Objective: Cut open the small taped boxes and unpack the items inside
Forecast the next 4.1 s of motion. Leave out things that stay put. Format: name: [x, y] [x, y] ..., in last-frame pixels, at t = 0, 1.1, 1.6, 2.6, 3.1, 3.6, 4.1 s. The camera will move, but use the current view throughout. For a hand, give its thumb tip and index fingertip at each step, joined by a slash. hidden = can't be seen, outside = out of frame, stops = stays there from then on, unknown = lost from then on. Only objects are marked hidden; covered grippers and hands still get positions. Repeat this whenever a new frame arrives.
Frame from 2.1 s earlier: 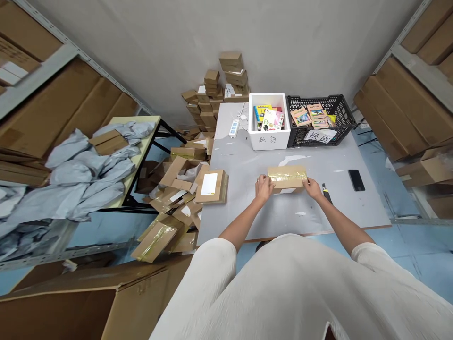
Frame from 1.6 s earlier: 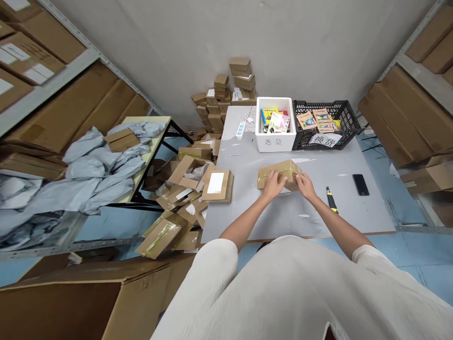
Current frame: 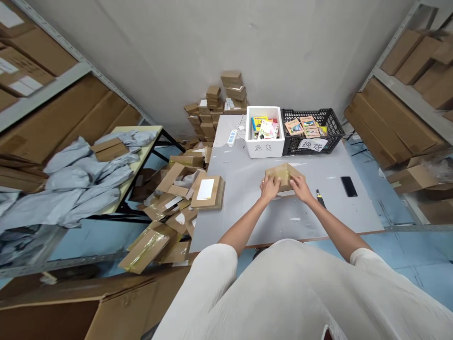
small taped cardboard box: [282, 178] [280, 184] stops
black and yellow utility knife: [320, 198] [318, 193] [321, 198] [288, 178] [275, 183] [273, 183] [278, 182]
left hand: [279, 178]/[276, 177] [270, 191]/[273, 189] [270, 192]/[273, 190] [272, 197]/[275, 189] stops
right hand: [291, 180]/[288, 175] [314, 193]/[311, 189] [319, 206]/[321, 202] [290, 182]/[287, 179] [279, 186]/[278, 183] [278, 184]/[278, 183] [285, 181]/[285, 182]

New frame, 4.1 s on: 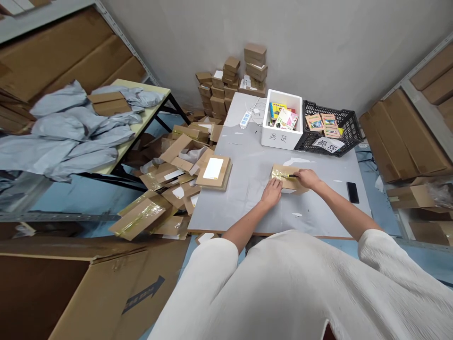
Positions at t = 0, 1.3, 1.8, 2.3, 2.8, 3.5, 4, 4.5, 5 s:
black and yellow utility knife: [292, 176] [323, 182] [319, 182] [315, 181] [312, 181] [323, 191] [316, 188] stops
left hand: [280, 191]/[284, 182] [293, 184]/[295, 177] [292, 189]/[293, 180] [291, 190]/[294, 180] [292, 191]/[294, 180] [293, 189]/[296, 176] [294, 179]/[299, 171] stops
right hand: [297, 176]/[295, 177] [326, 185]/[322, 183] [321, 185]/[317, 183] [317, 182]/[315, 183] [315, 183]/[312, 183] [320, 188]/[322, 192] [318, 190]/[313, 185] stops

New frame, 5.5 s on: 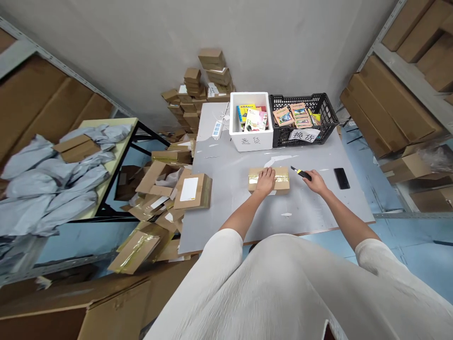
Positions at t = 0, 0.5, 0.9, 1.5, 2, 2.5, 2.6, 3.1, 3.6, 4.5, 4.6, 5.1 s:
small taped cardboard box: [269, 179] [268, 182] [265, 183] [267, 183] [264, 184] [258, 185] stops
black and yellow utility knife: [303, 174] [274, 171] [279, 177] [276, 167] [282, 169] [282, 189] [284, 189] [289, 184] [289, 182] [290, 188] stops
left hand: [275, 178]/[276, 170] [265, 191]/[266, 185] [255, 186]/[257, 184] [275, 190]/[269, 179] [275, 198]/[272, 179] [264, 196]/[268, 184] [265, 196]/[267, 185] [266, 198]/[268, 186] [266, 199]/[269, 187] [265, 184]/[268, 181] [265, 185]/[269, 178] [266, 183]/[270, 175]
right hand: [304, 178]/[303, 172] [275, 175]/[274, 173] [278, 180]/[278, 178] [276, 172]/[276, 170] [281, 173]/[281, 172] [278, 188]/[278, 188] [279, 187]/[280, 187] [288, 186]/[290, 187] [290, 184]/[289, 184] [291, 190]/[288, 189] stops

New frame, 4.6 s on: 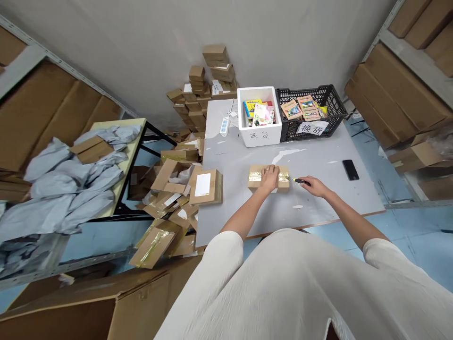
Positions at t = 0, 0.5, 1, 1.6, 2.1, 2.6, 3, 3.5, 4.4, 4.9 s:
small taped cardboard box: [269, 178] [269, 177] [270, 178] [269, 178] [269, 179] [269, 179] [277, 190] [276, 178] [277, 180] [275, 173]
black and yellow utility knife: [301, 181] [300, 180] [300, 180] [302, 177] [300, 174] [290, 176] [297, 171] [299, 180] [301, 170] [285, 172]
left hand: [276, 177]/[279, 170] [277, 175]/[280, 168] [278, 175]/[280, 166] [277, 175]/[280, 168] [276, 180]/[275, 170] [262, 190]/[254, 175] [267, 184]/[260, 177] [270, 193]/[256, 175] [260, 179]/[255, 171] [262, 185]/[266, 176]
right hand: [302, 183]/[297, 179] [302, 184]/[297, 178] [301, 183]/[297, 176] [304, 179]/[300, 173] [301, 177]/[299, 172] [288, 182]/[288, 176] [295, 175]/[296, 173] [295, 181]/[297, 180] [298, 169]/[298, 168] [285, 174]/[281, 171]

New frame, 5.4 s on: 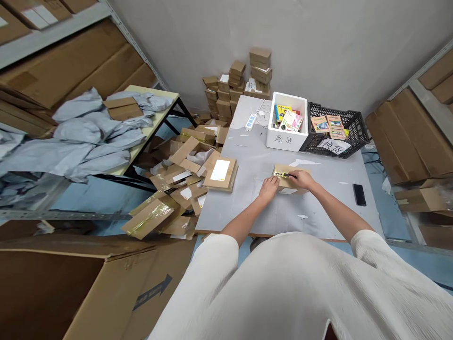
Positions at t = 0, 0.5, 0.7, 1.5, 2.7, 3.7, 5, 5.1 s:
black and yellow utility knife: [289, 176] [288, 174] [288, 175] [294, 176] [299, 177] [327, 183] [314, 178] [313, 179]
left hand: [274, 187]/[282, 179] [275, 186]/[282, 178] [275, 186]/[282, 179] [278, 187]/[282, 178] [280, 185]/[281, 177] [282, 185]/[284, 178] [294, 191]/[297, 180] [294, 191]/[297, 180]
right hand: [288, 177]/[287, 176] [289, 176]/[287, 176] [289, 177]/[288, 177] [295, 177]/[294, 178] [300, 179]/[300, 180] [329, 185]/[326, 185] [316, 179]/[313, 182] [316, 178]/[314, 182]

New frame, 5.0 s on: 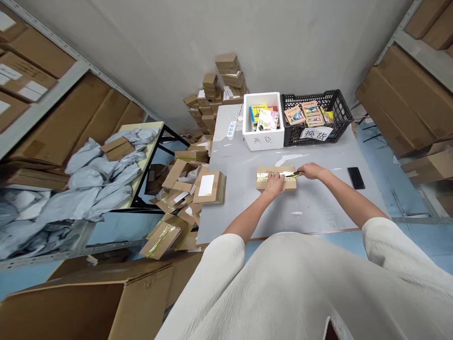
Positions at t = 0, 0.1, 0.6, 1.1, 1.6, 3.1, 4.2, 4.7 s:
black and yellow utility knife: [299, 173] [298, 173] [307, 176] [308, 178] [305, 178] [306, 183] [307, 182] [310, 175]
left hand: [283, 189]/[284, 178] [282, 190]/[283, 178] [283, 190]/[284, 179] [282, 191]/[284, 179] [282, 191]/[283, 178] [284, 179]/[288, 169] [283, 181]/[288, 171] [285, 182]/[286, 171]
right hand: [300, 173]/[299, 176] [301, 172]/[300, 176] [309, 175]/[306, 177] [309, 177]/[306, 179] [305, 179]/[306, 182] [306, 186]/[303, 180] [309, 185]/[304, 179] [311, 179]/[310, 173]

